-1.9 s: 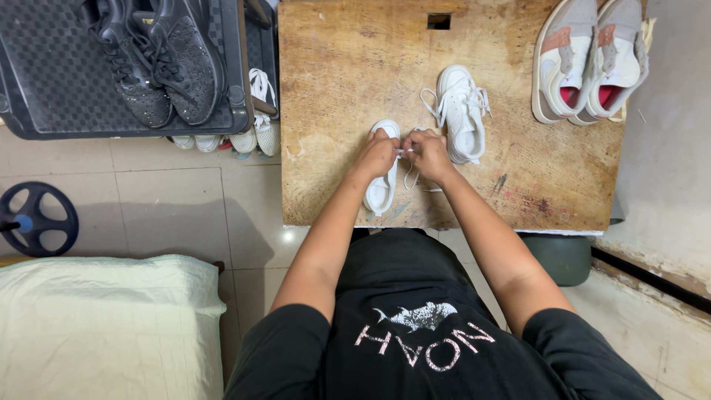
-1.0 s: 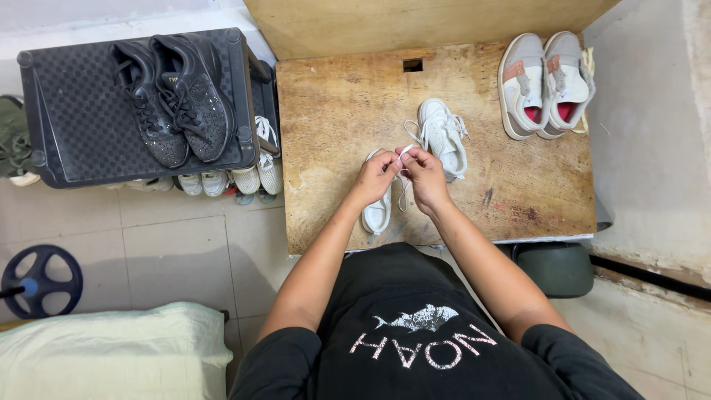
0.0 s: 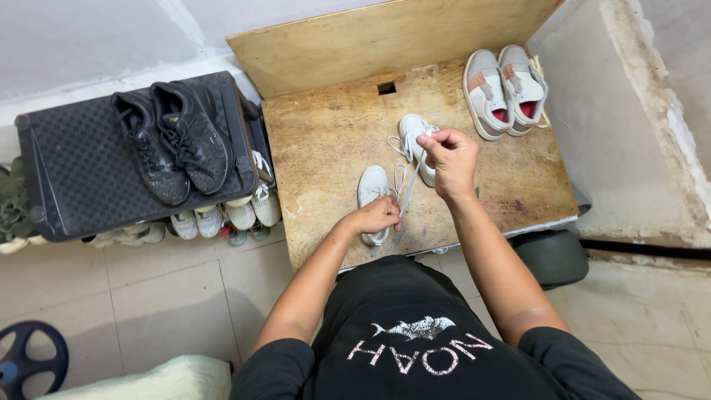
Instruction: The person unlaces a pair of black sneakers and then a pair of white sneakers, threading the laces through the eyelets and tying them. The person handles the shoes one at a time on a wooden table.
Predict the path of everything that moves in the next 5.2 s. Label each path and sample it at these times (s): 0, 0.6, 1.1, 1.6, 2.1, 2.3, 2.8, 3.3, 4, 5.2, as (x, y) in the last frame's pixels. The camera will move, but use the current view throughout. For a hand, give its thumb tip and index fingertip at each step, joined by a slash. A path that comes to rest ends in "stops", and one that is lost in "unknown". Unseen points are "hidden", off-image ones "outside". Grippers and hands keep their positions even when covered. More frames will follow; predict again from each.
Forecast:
small white sneaker: (373, 203) (373, 203) (373, 203) (373, 203) (373, 203) (369, 194) (371, 187) (370, 187) (365, 183) (368, 188)
white shoelace: (410, 187) (446, 148) (454, 128) (446, 143) (396, 183) (386, 194) (400, 175) (399, 178) (366, 186) (344, 181)
left hand: (400, 220)/(398, 227) (445, 153)/(451, 159) (453, 127)/(454, 146) (436, 168)/(437, 179) (357, 190)/(350, 187) (370, 196)/(357, 188) (367, 191)/(364, 192) (365, 188)/(362, 186) (354, 189)/(354, 189) (367, 189)/(365, 185)
right hand: (421, 139)/(429, 143) (480, 118)/(457, 124) (468, 127)/(451, 114) (459, 107)/(455, 104) (393, 164)/(393, 162) (380, 183)/(379, 183) (373, 188)/(375, 188) (371, 191)/(373, 187) (372, 192)/(376, 174) (379, 189)/(380, 179)

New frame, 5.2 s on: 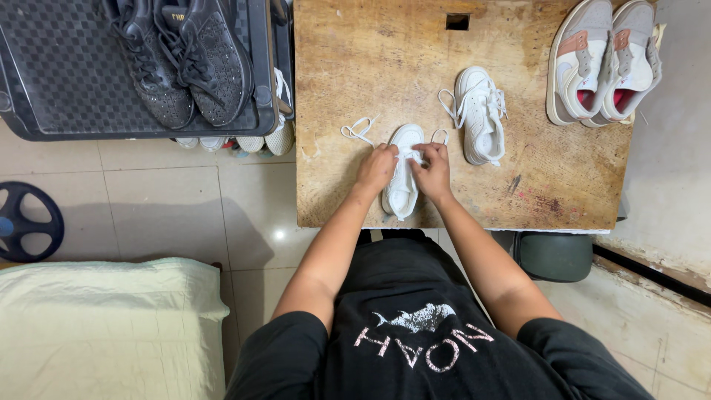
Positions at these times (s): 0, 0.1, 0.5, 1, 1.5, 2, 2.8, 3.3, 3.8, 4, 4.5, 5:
small white sneaker: (403, 171) (402, 170) (401, 170) (405, 172) (412, 182) (413, 179) (411, 173) (407, 170) (413, 171) (415, 172) stops
white shoelace: (372, 142) (370, 142) (372, 141) (375, 140) (452, 174) (473, 199) (387, 142) (385, 144) (423, 173) (411, 160) (427, 168) (429, 172)
left hand: (397, 158)/(396, 153) (396, 159)/(394, 156) (385, 162)/(381, 158) (389, 166)/(384, 165) (454, 173)/(442, 183) (463, 211)/(462, 200) (403, 162)/(404, 161) (409, 162)/(406, 160) (402, 168)/(405, 148) (402, 168)/(407, 146) (392, 169)/(387, 141) (380, 163)/(395, 149)
right hand: (411, 162)/(415, 150) (416, 156)/(416, 153) (407, 168)/(417, 146) (405, 170)/(421, 161) (409, 169)/(420, 165) (410, 167)/(419, 163) (418, 166)/(413, 163) (417, 160)/(410, 164) (449, 177)/(454, 166) (414, 170)/(414, 164) (436, 175)/(436, 169) (438, 184)/(441, 180)

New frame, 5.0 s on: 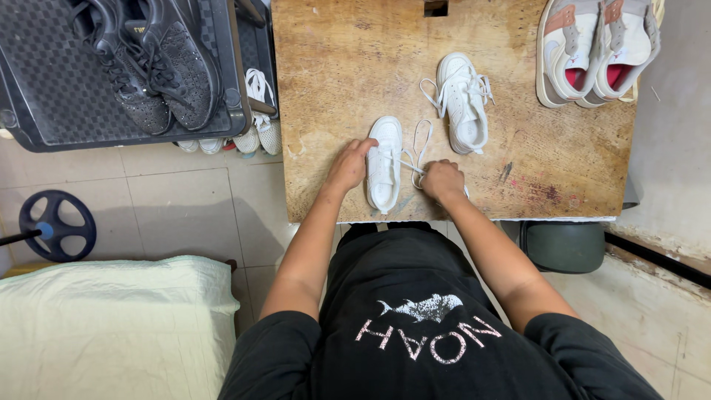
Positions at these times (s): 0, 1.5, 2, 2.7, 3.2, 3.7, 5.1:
small white sneaker: (384, 164) (395, 195) (395, 195) (395, 195) (395, 195) (395, 195) (387, 176)
white shoelace: (417, 166) (418, 175) (427, 171) (488, 174) (521, 164) (489, 238) (417, 174)
left hand: (362, 159)/(376, 144) (408, 159)/(408, 157) (390, 151)/(390, 148) (446, 171)/(450, 177) (508, 167)/(512, 175) (541, 174)/(546, 181) (385, 181)/(375, 168)
right hand: (425, 177)/(430, 173) (427, 159)/(421, 158) (463, 165)/(454, 169) (668, 165)/(638, 177) (575, 119)/(577, 100) (558, 188)/(559, 156) (396, 170)/(396, 170)

